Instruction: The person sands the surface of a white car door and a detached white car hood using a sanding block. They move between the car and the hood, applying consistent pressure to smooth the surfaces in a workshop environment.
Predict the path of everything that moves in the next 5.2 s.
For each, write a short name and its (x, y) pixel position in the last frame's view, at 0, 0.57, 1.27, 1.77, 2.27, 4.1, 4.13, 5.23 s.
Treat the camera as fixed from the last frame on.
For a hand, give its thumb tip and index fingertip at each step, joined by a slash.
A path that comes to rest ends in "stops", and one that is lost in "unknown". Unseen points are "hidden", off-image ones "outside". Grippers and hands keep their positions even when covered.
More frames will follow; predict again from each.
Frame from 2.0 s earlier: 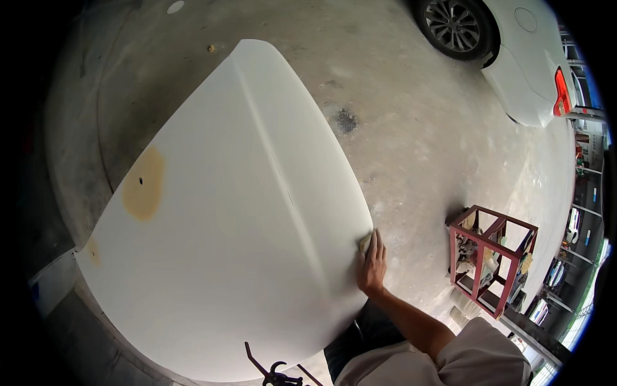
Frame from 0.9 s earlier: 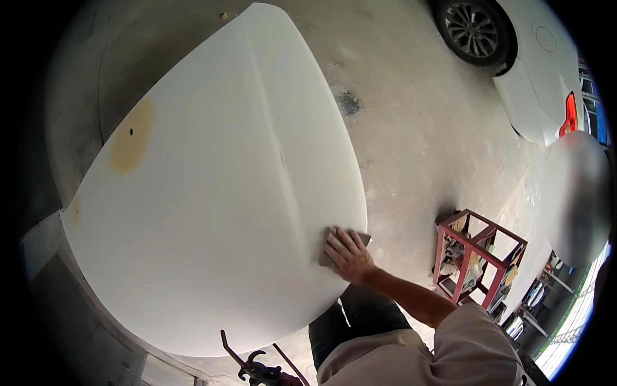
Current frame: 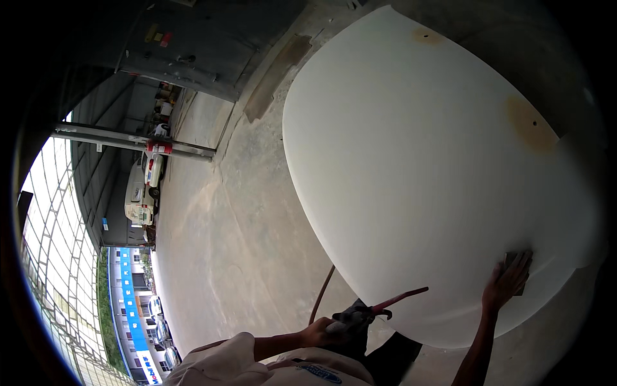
grey sanding pad: (516, 270) (510, 281) (534, 296) (402, 304) (422, 325) (230, 135) (230, 126) (272, 21)
air blow gun with red nozzle: (364, 312) (301, 308) (273, 267) (258, 242) (257, 264) (235, 122) (234, 112) (288, 135)
red air hose: (321, 294) (308, 275) (297, 276) (292, 253) (245, 232) (227, 177) (225, 169) (270, 39)
left hand: (346, 339)/(345, 336) (297, 326)/(301, 321) (271, 289)/(263, 295) (254, 267)/(249, 269) (243, 284)/(245, 288) (237, 145)/(242, 146) (236, 138)/(240, 139) (271, 22)/(268, 21)
right hand: (501, 264)/(524, 252) (494, 277)/(512, 271) (528, 290)/(540, 293) (393, 298)/(412, 308) (419, 316)/(434, 316) (227, 132)/(236, 114) (228, 125)/(236, 107) (294, 123)/(302, 134)

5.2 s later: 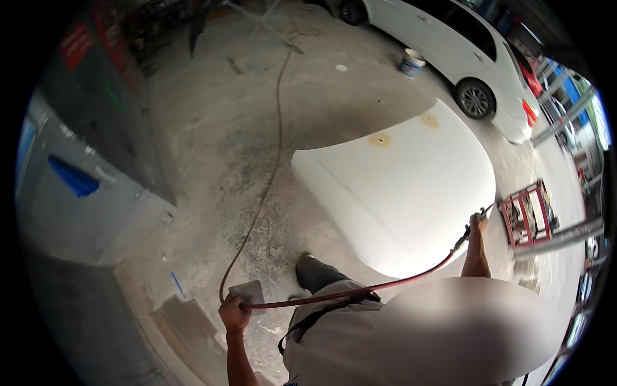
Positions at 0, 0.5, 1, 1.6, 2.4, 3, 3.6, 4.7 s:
grey sanding pad: (248, 296) (192, 209) (182, 150) (243, 142) (269, 116) (253, 78) (289, 62) (376, 45)
air blow gun with red nozzle: (474, 224) (371, 224) (298, 181) (331, 252) (367, 259) (332, 167) (364, 152) (423, 144)
red air hose: (308, 300) (236, 237) (191, 185) (236, 167) (260, 143) (241, 104) (281, 83) (376, 63)
left hand: (251, 299)/(242, 304) (193, 206)/(179, 210) (186, 148)/(172, 145) (243, 144)/(234, 132) (267, 116)/(259, 106) (252, 79)/(246, 71) (289, 63)/(283, 56) (376, 44)/(371, 38)
right hand: (476, 212)/(477, 210) (366, 229)/(373, 226) (294, 187)/(302, 188) (331, 247)/(330, 254) (362, 251)/(356, 256) (326, 163)/(329, 172) (357, 149)/(359, 157) (421, 140)/(419, 145)

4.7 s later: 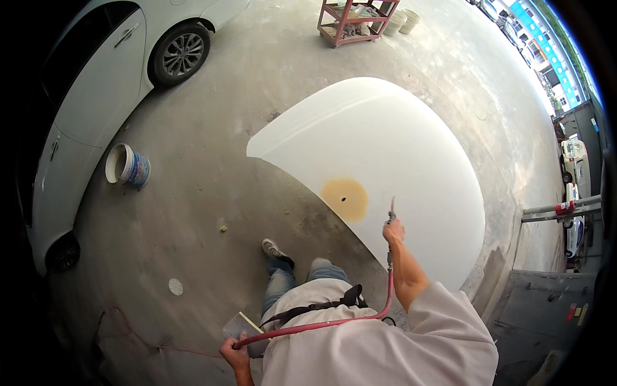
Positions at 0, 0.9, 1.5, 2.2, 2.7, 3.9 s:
grey sanding pad: (244, 333) (205, 215) (186, 152) (167, 96) (186, 68) (321, 10)
air blow gun with red nozzle: (392, 218) (360, 129) (341, 120) (254, 154) (300, 110) (377, 85)
red air hose: (308, 327) (272, 228) (257, 151) (197, 125) (219, 89) (333, 35)
left hand: (245, 334)/(238, 348) (205, 217)/(190, 227) (183, 149)/(174, 154) (168, 95)/(157, 94) (184, 66)/(175, 65) (325, 9)/(317, 6)
right hand: (389, 223)/(394, 223) (354, 133)/(362, 136) (338, 123)/(346, 126) (253, 157)/(258, 163) (296, 112)/(299, 117) (371, 83)/(369, 85)

